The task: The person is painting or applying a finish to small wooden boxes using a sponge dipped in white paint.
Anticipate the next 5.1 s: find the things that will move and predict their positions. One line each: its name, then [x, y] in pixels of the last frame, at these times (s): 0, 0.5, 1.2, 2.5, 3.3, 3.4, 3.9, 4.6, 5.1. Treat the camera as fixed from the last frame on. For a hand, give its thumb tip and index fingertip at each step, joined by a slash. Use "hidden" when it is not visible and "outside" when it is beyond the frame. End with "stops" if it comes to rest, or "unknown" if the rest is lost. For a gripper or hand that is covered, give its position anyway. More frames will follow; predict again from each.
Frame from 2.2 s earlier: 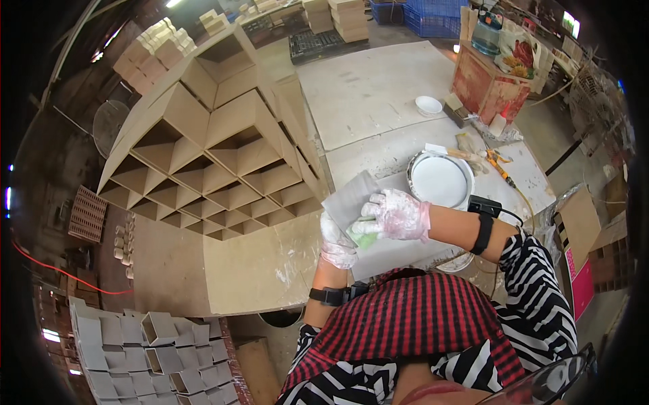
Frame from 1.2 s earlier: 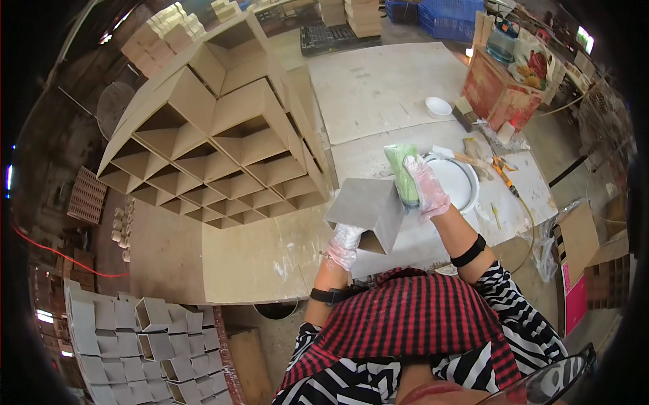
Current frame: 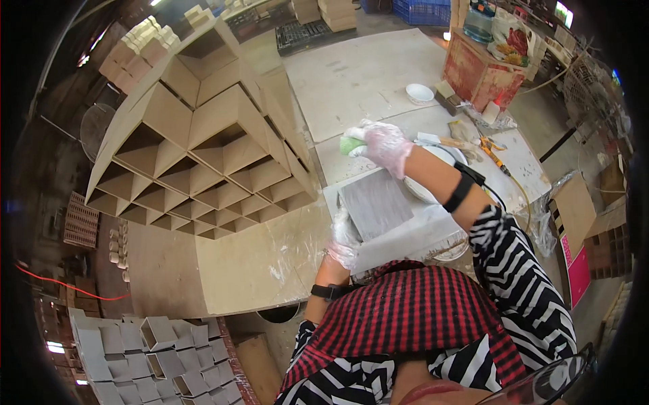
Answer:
white-painted wooden box: [373, 205] [368, 200] [358, 198] [356, 202] [345, 202] [343, 201] [339, 200] [348, 195] [359, 214]
green sponge: [352, 145] [374, 139] [398, 177] [374, 143] [381, 163] [363, 170] [347, 189] [349, 220] [325, 195]
left hand: [347, 199]/[358, 187] [342, 208]/[352, 189] [332, 188]/[348, 176] [347, 206]/[347, 188] [322, 195]/[338, 179] [318, 193]/[334, 177] [317, 194]/[334, 176] [338, 197]/[353, 182] [332, 198]/[355, 185]
right hand: [356, 170]/[346, 158] [367, 134]/[365, 133] [397, 167]/[389, 158] [370, 140]/[368, 142] [376, 163]/[374, 148] [365, 183]/[363, 158] [352, 197]/[350, 171] [357, 229]/[338, 210] [335, 205]/[327, 191]

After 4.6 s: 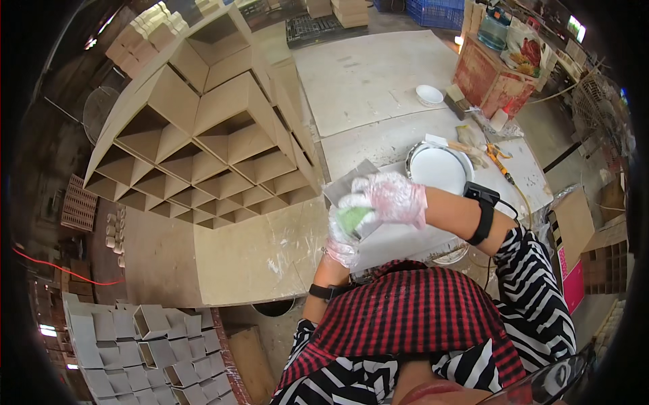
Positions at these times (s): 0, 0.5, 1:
white-painted wooden box: [354, 192] [363, 212] hidden
green sponge: [354, 218] [331, 191] [352, 153]
right hand: [361, 227]/[343, 207] [341, 202]/[333, 187] [354, 170]/[352, 145]

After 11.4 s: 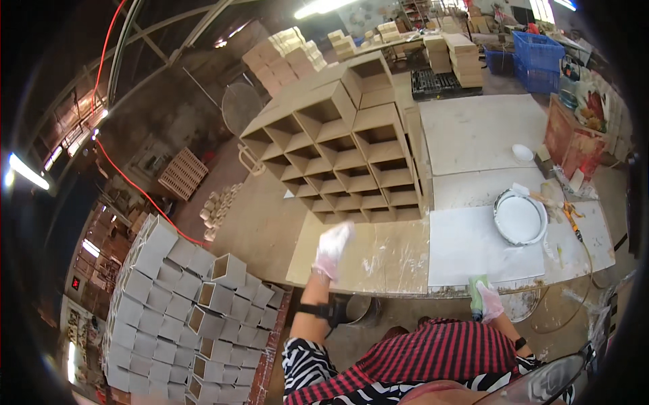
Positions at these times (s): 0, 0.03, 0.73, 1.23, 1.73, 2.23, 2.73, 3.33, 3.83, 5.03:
green sponge: [477, 292] [479, 292] [494, 286] [524, 219] [524, 219] [493, 228] [464, 238] [444, 252] [453, 247] [451, 228]
brown wooden box: [326, 111] [326, 111] [331, 99] [464, 219] [457, 252] [447, 262] [455, 262] stops
left hand: [348, 230]/[350, 226] [348, 217]/[350, 212] [330, 92]/[345, 99] [456, 226]/[459, 214] [439, 247]/[442, 245] [427, 242]/[430, 250] [426, 246]/[438, 257] [431, 245]/[440, 255] [432, 241]/[435, 259] [433, 243]/[433, 258]
right hand: [479, 281]/[475, 283] [481, 281]/[477, 282] [498, 275]/[495, 273] [521, 222]/[528, 220] [523, 224]/[528, 222] [491, 232]/[491, 227] [458, 244]/[460, 238] [444, 256]/[441, 247] [447, 257]/[443, 251] [455, 229]/[450, 224]

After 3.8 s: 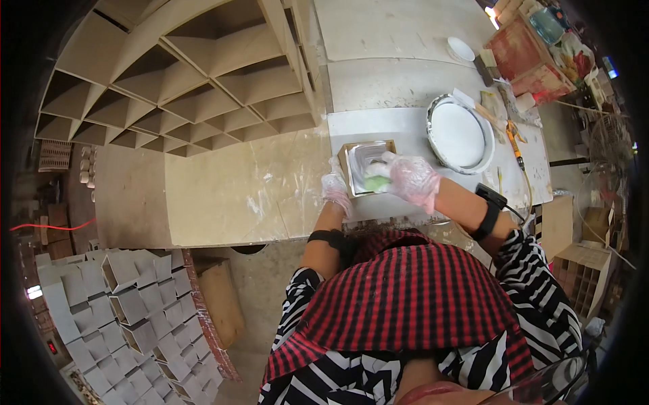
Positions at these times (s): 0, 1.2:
green sponge: [375, 182] [366, 144]
right hand: [367, 198]/[359, 187] [372, 147]/[363, 137]

